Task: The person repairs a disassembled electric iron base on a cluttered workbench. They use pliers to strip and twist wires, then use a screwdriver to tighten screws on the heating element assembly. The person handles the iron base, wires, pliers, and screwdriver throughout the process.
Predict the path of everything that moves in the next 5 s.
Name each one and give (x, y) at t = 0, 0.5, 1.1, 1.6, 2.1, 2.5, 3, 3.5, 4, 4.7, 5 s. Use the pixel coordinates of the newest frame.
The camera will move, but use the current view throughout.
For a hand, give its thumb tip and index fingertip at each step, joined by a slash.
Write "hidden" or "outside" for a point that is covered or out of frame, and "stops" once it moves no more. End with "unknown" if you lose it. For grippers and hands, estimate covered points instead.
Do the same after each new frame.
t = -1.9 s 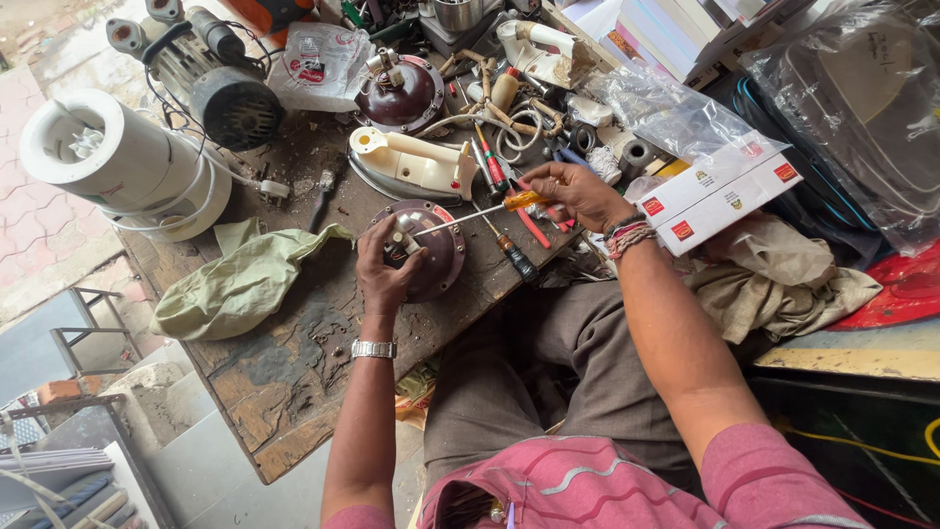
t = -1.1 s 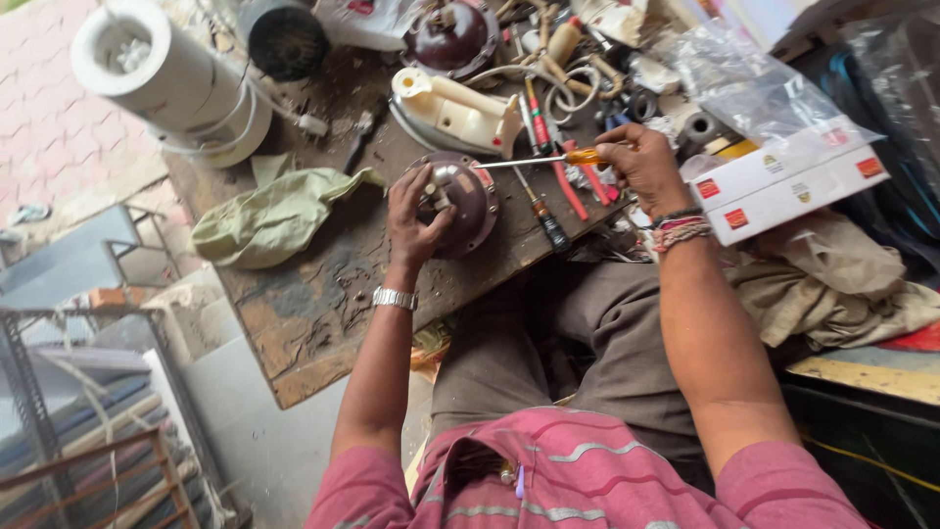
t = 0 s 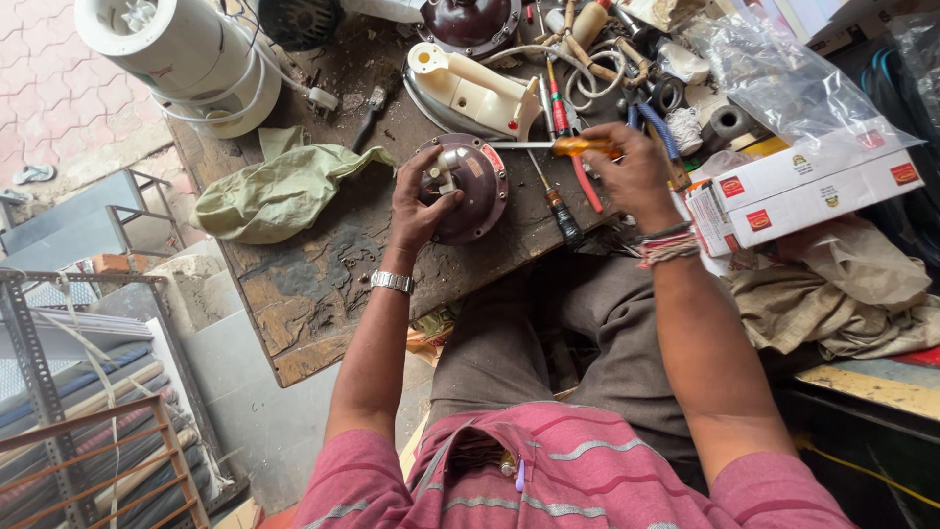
long screwdriver with orange handle: (555, 145) (560, 160) (557, 159) (556, 155) (553, 148) (553, 151) (552, 155) (554, 163) (586, 134) (623, 105) (591, 129)
left hand: (461, 196)/(437, 148) (464, 196)/(439, 148) (462, 196)/(439, 149) (461, 198)/(439, 150) (461, 198)/(438, 149) (454, 201)/(461, 165) (449, 198)/(460, 172) (450, 205)/(455, 179) (457, 201)/(465, 178) (472, 184)/(468, 180) (476, 170)/(453, 172)
right hand: (585, 151)/(586, 135) (591, 145)/(602, 142) (590, 140)/(599, 138) (606, 114)/(594, 140) (606, 120)/(597, 115) (604, 132)/(593, 124) (605, 127)/(592, 128) (595, 131)/(586, 137) (636, 108)/(636, 101) (661, 107)/(665, 102) (613, 139)/(617, 130)

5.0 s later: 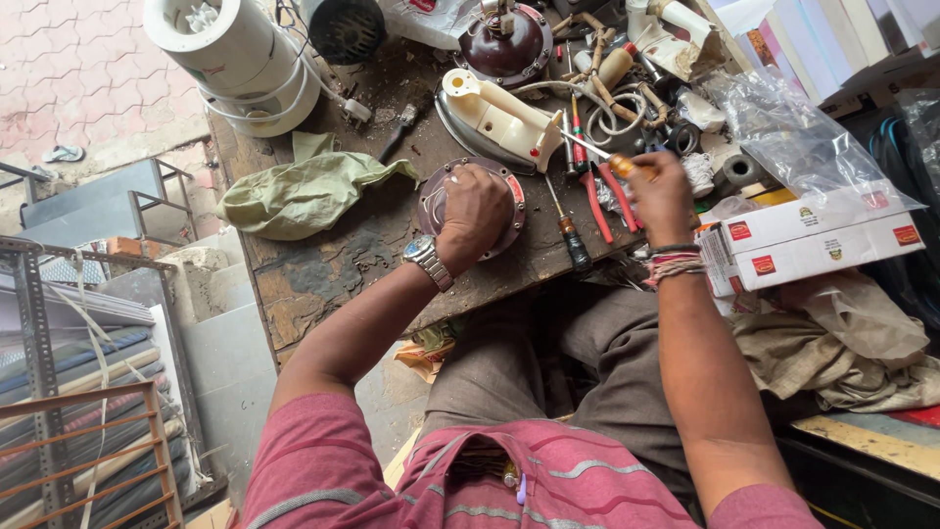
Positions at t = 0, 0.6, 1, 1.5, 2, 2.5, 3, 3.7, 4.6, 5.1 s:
long screwdriver with orange handle: (611, 159) (584, 168) (582, 180) (582, 184) (581, 190) (579, 190) (580, 185) stops
left hand: (498, 185)/(476, 185) (489, 188)/(478, 191) (491, 189)/(479, 187) (496, 189)/(486, 182) (385, 217)/(375, 220) (482, 223)/(496, 153) (485, 213)/(492, 170) (488, 214)/(477, 158) (483, 198)/(467, 158) (470, 217)/(449, 160)
right hand: (632, 170)/(636, 162) (592, 199)/(594, 184) (578, 206)/(583, 192) (577, 199)/(586, 190) (578, 191)/(583, 186) (573, 196)/(579, 189) (558, 199)/(564, 193) (518, 239)/(519, 205) (513, 283)/(479, 257) (514, 266)/(479, 255)

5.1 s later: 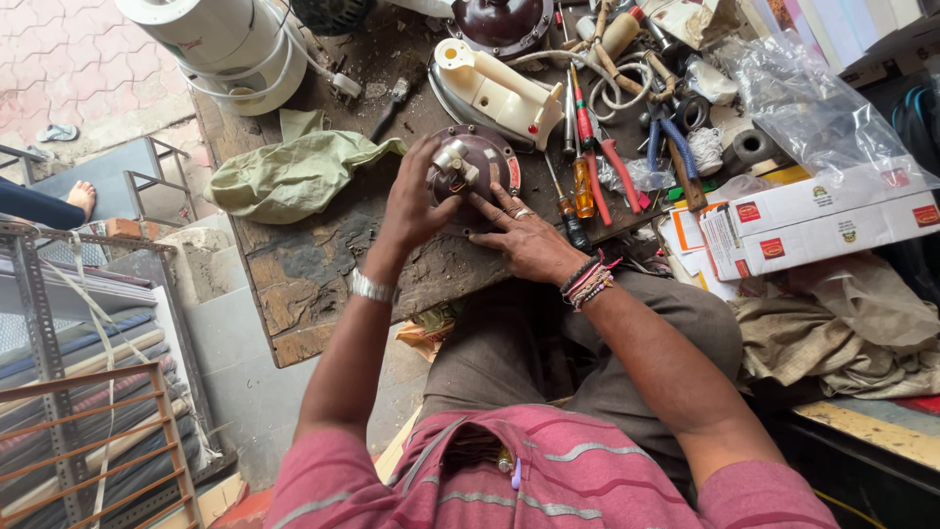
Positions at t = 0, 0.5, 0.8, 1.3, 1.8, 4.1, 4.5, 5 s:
maroon dome-shaped housing with white fittings: (470, 178) (465, 174) (462, 175) (466, 174) (465, 171) (467, 305) (467, 305) (486, 238)
small screwdriver with green handle: hidden hidden hidden hidden hidden hidden (528, 307) (566, 197)
left hand: (461, 199)/(437, 139) (450, 182)/(443, 180) (434, 172)/(432, 177) (444, 182)/(435, 181) (459, 172)/(437, 165) unknown
right hand: (509, 249)/(472, 238) (506, 252)/(472, 235) (507, 255)/(473, 236) (507, 253)/(475, 235) (506, 253)/(480, 227) (484, 367)/(468, 341) (528, 315)/(527, 279) (568, 208)/(567, 188)

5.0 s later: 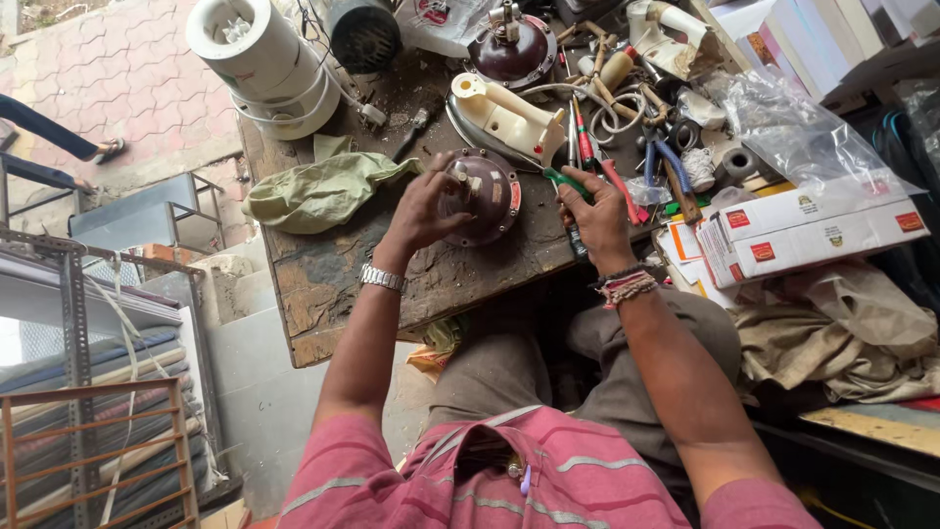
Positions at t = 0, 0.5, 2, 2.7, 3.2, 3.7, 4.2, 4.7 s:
maroon dome-shaped housing with white fittings: (474, 198) (471, 171) (467, 164) (467, 162) (466, 162) (471, 158) (466, 164) (462, 166)
small screwdriver with green handle: (558, 178) (508, 183) (507, 184) (505, 182) (509, 180) (507, 176) (508, 185) (494, 192)
left hand: (467, 217)/(455, 186) (461, 178)/(449, 168) (451, 182)/(444, 182) (451, 184)/(444, 184) (450, 181)/(444, 182) (450, 185)/(442, 182) (449, 185)/(440, 184) (450, 181)/(448, 181)
right hand: (560, 188)/(559, 171) (515, 184)/(513, 183) (523, 174)/(516, 192) (516, 176)/(508, 185) (515, 175)/(506, 174) (525, 175)/(519, 166) (528, 169)/(512, 180) (495, 193)/(489, 196)

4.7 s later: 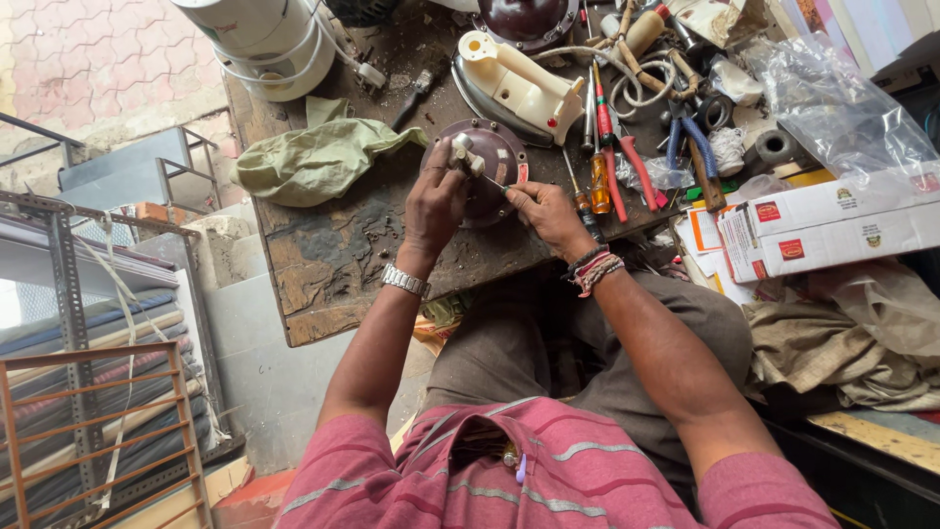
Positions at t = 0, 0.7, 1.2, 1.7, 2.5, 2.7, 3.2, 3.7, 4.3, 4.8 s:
small screwdriver with green handle: (507, 191) (503, 192) (496, 198) (497, 187) (517, 187) (522, 187) (536, 187) (528, 181) (521, 188) (517, 183)
left hand: (462, 179)/(459, 179) (463, 168)/(447, 154) (474, 173)/(458, 142) (472, 175)/(451, 152) (470, 175)/(450, 152) (465, 175)/(447, 145) (474, 178)/(452, 154) stops
right hand: (508, 193)/(502, 195) (507, 193)/(500, 196) (496, 200)/(489, 194) (495, 192)/(491, 180) (508, 192)/(501, 174) (516, 183)/(509, 169) (529, 197)/(535, 175) (533, 175)/(531, 180) (532, 178)/(528, 190) (522, 181)/(521, 185)

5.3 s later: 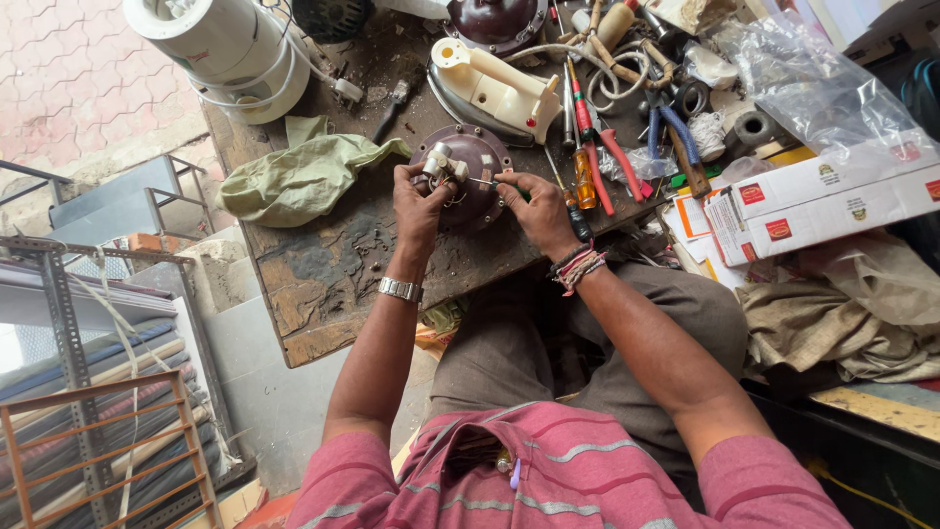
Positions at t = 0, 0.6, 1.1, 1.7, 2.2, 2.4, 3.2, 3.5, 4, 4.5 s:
small screwdriver with green handle: (501, 185) (495, 194) (479, 195) (485, 195) stops
right hand: (500, 188)/(497, 178) (492, 203)/(488, 181) (485, 204)/(481, 188) (484, 203)/(477, 186) (484, 204)/(479, 186) (481, 202)/(490, 176) (482, 200)/(485, 187) (479, 198)/(489, 177) (484, 196)/(478, 187) (483, 197)/(475, 187)

